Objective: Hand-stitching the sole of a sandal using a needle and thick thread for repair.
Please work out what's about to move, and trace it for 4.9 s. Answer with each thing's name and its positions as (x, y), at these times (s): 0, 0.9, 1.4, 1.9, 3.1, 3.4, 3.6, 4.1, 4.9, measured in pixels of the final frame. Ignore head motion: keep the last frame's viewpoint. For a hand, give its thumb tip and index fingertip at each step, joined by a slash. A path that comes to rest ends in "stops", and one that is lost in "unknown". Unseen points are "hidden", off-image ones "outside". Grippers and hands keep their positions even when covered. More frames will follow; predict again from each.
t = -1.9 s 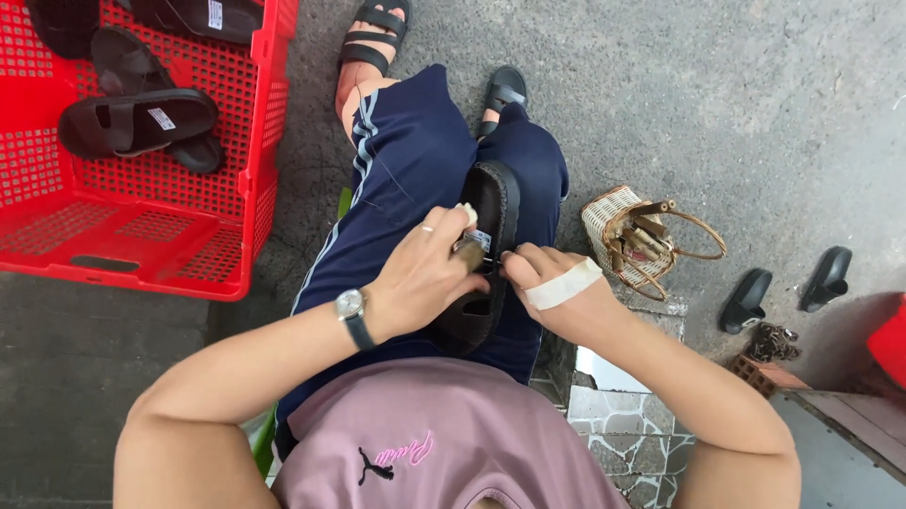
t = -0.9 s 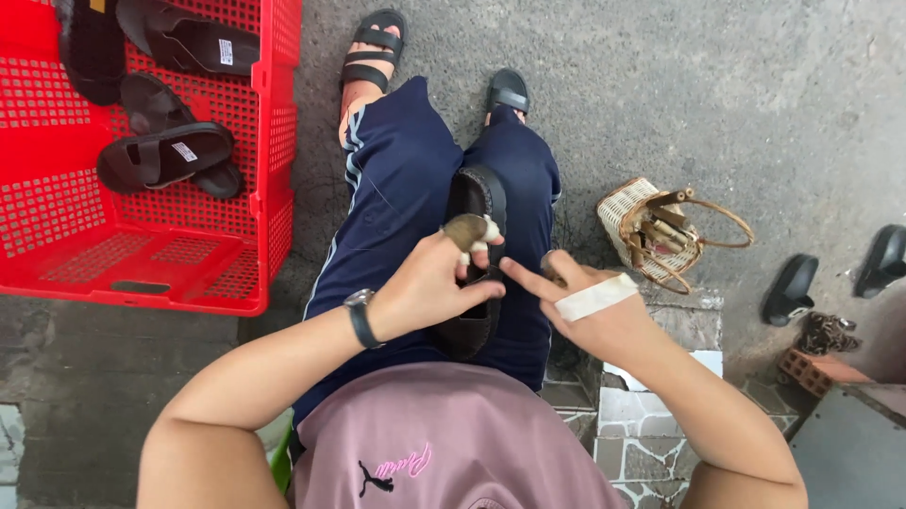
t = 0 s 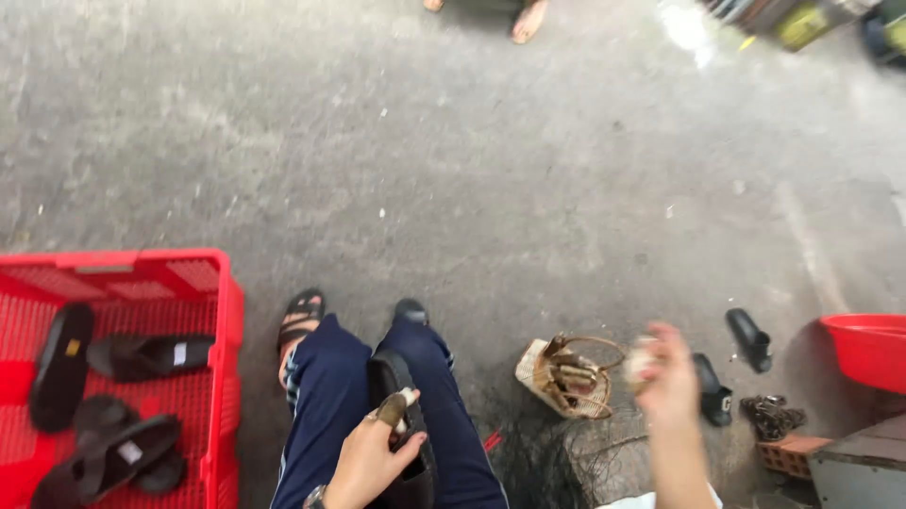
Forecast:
black slide sandal: (405, 424) (463, 403) (458, 388) (420, 391) (408, 371) (407, 388) (397, 391) (393, 382) (391, 379)
wooden-handled stitching awl: (640, 368) (510, 420) (512, 406) (488, 424) (464, 411) (443, 414) (425, 410) (436, 372) (428, 371)
thick dark thread: hidden (380, 385) (424, 368) (464, 353) (377, 381) (359, 386) (368, 377) hidden hidden
left hand: (422, 435)/(418, 385) (503, 473)/(503, 475) (502, 454)/(504, 440) (457, 396)/(447, 360) (420, 387)/(415, 379) (213, 419)/(178, 406) (357, 401)/(339, 369) (399, 403)/(378, 343) (390, 406)/(379, 344)
right hand: (661, 332)/(651, 331) (491, 413)/(490, 400) (490, 401)/(489, 393) (466, 425)/(464, 417) (445, 421)/(437, 389) (435, 422)/(423, 402) (430, 413)/(409, 401) (430, 389)/(407, 372) (426, 386)/(400, 373)

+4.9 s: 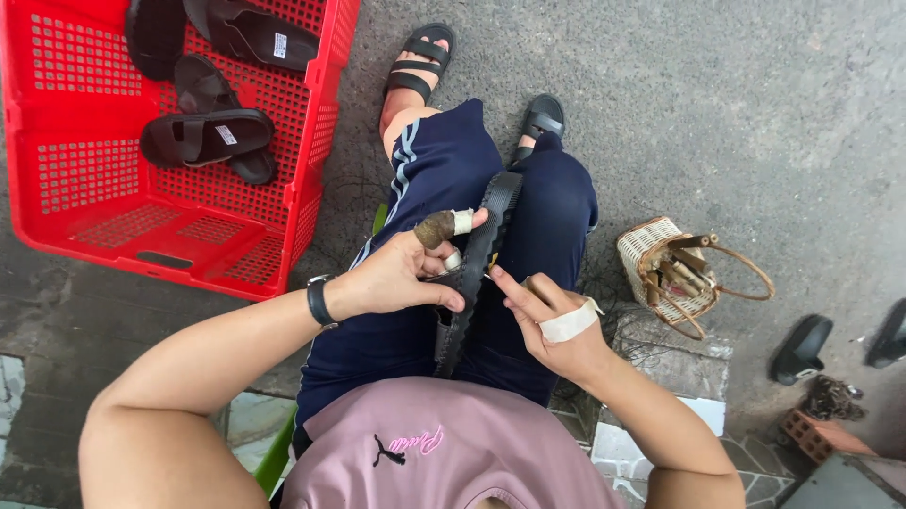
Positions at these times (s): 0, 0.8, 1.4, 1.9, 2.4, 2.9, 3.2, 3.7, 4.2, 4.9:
black slide sandal: (474, 271) (461, 264) (470, 277) (462, 269) (479, 275) (476, 271) (473, 272) (484, 270) (478, 283) (489, 284)
wooden-handled stitching awl: (524, 286) (491, 268) (502, 288) (493, 276) (506, 283) (505, 279) (506, 279) (519, 296) (546, 307) (818, 410)
thick dark thread: hidden hidden hidden hidden hidden hidden hidden (388, 250) (508, 282) (522, 273)
left hand: (462, 303)/(475, 219) (462, 301)/(449, 267) (462, 311)/(448, 286) (467, 306)/(448, 278) (408, 281)/(402, 272) (457, 265)/(457, 255) (453, 263)/(459, 246) (497, 293)/(487, 227) (490, 297)/(475, 223) (497, 297)/(484, 236)
right hand: (513, 300)/(489, 271) (490, 276)/(479, 238) (495, 303)/(500, 264) (487, 287)/(483, 246) (497, 288)/(502, 267) (492, 288)/(493, 266) (511, 299)/(495, 269) (518, 306)/(497, 271) (531, 309)/(540, 261) (864, 414)/(872, 376)

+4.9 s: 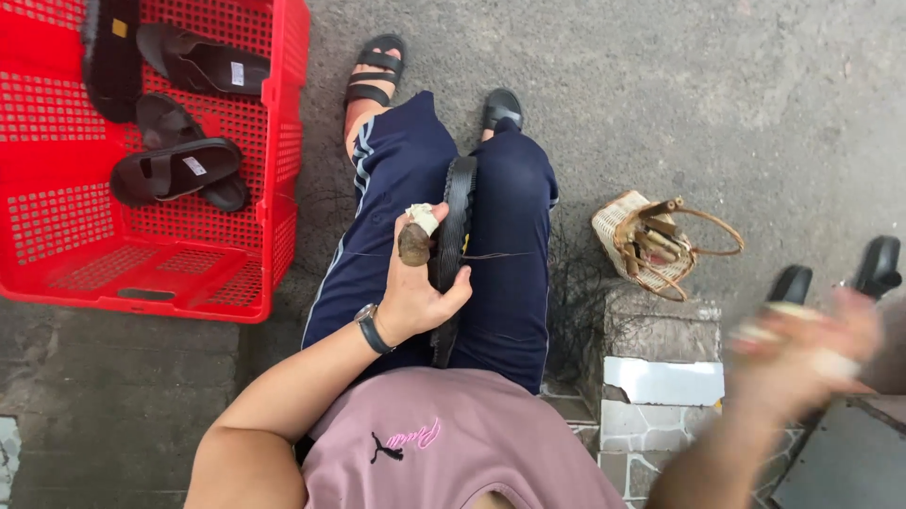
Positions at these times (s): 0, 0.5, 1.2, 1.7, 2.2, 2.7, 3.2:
wooden-handled stitching awl: (786, 339) (516, 272) (509, 273) (540, 270) (535, 274) (504, 288) (796, 283)
thick dark thread: (495, 256) (471, 259) (473, 261) (478, 262) (478, 261) (467, 264) (521, 247)
left hand: (464, 269)/(441, 211) (452, 271)/(431, 215) (454, 270)/(436, 215) (449, 271)/(432, 214) (452, 269)/(435, 213) (454, 273)/(435, 215) (493, 284)/(461, 216)
right hand: (826, 334)/(828, 298) (509, 284)/(494, 252) (500, 281)/(492, 244) (548, 255)/(530, 229) (526, 282)/(514, 244) (508, 257)/(483, 267) (813, 258)/(859, 234)

